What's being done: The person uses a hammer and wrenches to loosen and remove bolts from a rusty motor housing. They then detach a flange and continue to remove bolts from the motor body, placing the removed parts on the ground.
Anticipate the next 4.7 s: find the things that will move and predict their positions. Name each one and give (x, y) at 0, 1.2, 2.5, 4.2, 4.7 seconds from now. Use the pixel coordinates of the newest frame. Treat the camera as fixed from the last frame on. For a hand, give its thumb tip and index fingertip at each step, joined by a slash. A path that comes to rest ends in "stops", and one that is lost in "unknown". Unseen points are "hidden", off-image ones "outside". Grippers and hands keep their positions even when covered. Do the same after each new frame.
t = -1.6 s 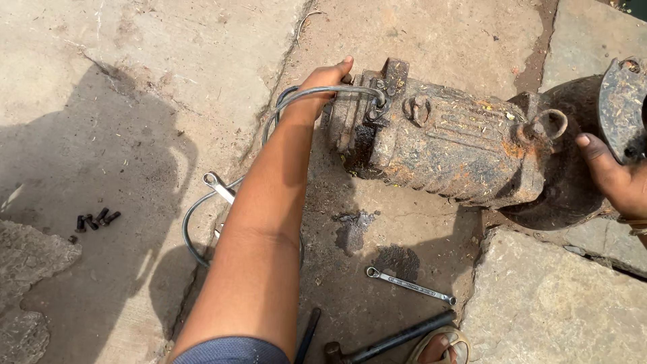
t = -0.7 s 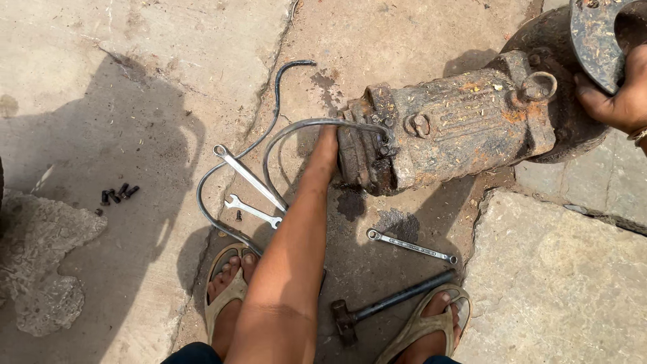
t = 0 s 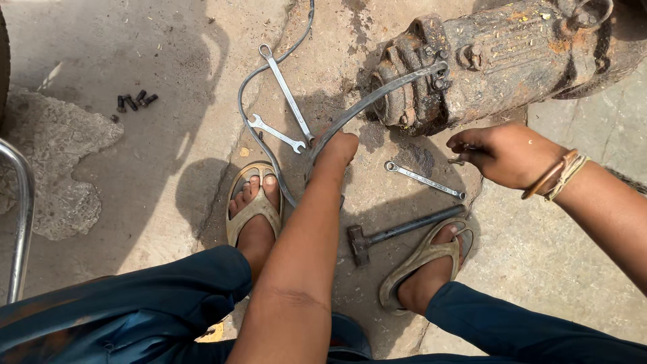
small steel wrench: (458, 160) (418, 153) (399, 133) hidden hidden
left hand: (348, 138)/(342, 138) (415, 136)/(414, 148) (396, 138)/(394, 145) unknown
right hand: (466, 158)/(454, 145) (417, 163)/(418, 153) (383, 170)/(394, 160) unknown

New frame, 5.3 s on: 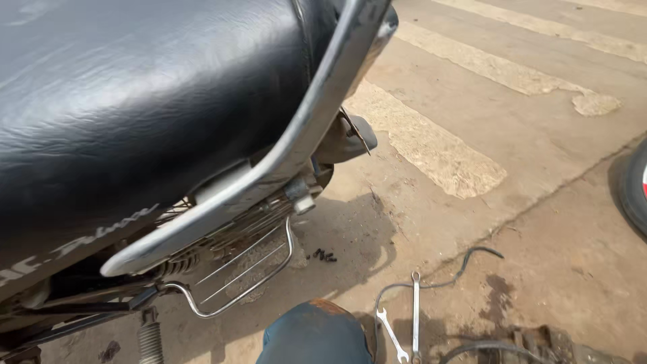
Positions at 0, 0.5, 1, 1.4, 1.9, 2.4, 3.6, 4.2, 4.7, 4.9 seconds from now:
small steel wrench: hidden outside outside outside outside outside outside outside (509, 348) (484, 352)
left hand: (484, 340)/(476, 338) outside outside (502, 362)/outside outside (501, 361)/outside (516, 320)/(484, 300) (501, 314)/(477, 306) (482, 351)/outside (478, 357)/outside
right hand: (471, 311)/(462, 322) outside outside outside outside outside outside outside (517, 347)/(519, 344) (494, 361)/(495, 356)

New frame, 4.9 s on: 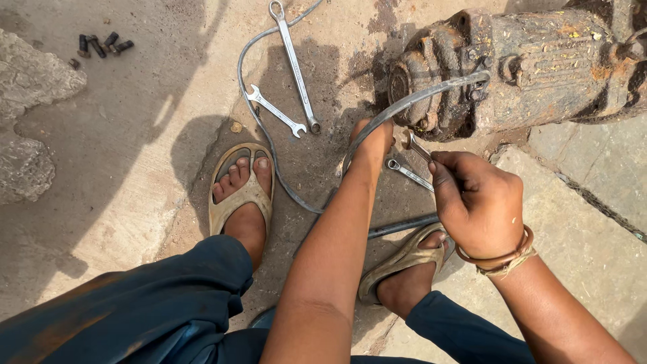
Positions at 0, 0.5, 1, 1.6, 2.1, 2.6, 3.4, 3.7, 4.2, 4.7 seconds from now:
small steel wrench: (425, 155) (432, 151) (425, 160) (430, 159) (499, 160) (599, 286) hidden hidden hidden (584, 280)
left hand: (387, 119)/(388, 132) (412, 132)/(417, 136) (430, 137)/(424, 141) (429, 121)/(421, 138) (421, 113)/(420, 124) (413, 96)/(410, 111) (398, 103)/(388, 110) (395, 93)/(390, 104) (402, 100)/(405, 102) (398, 92)/(401, 106)
right hand: (439, 165)/(439, 156) (434, 166)/(440, 152) (419, 174)/(425, 158) (427, 156)/(431, 144) (513, 178)/(513, 162) (615, 315)/(617, 296) (584, 282)/(569, 262) (591, 294)/(572, 273) (589, 294)/(568, 273) (589, 294)/(567, 273)

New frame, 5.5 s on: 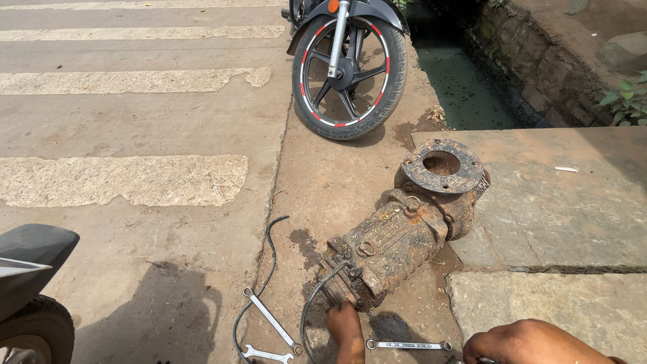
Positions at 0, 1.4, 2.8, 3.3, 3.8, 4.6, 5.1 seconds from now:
small steel wrench: (479, 360) hidden hidden hidden hidden outside outside
left hand: (345, 302)/(353, 312) (350, 305)/(355, 307) (348, 304)/(341, 310) (347, 307)/(338, 314) (346, 304)/(338, 310) (349, 303)/(342, 309) (352, 304)/(346, 307)

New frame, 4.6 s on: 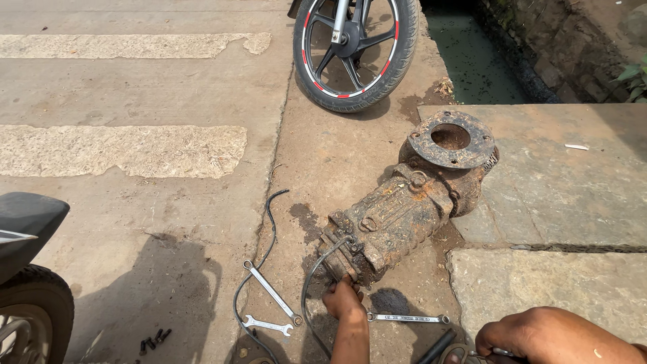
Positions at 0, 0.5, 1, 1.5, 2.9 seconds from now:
small steel wrench: (500, 352) (504, 360) (508, 363) (517, 353) outside
right hand: outside/(491, 359) outside outside outside/(501, 363) outside

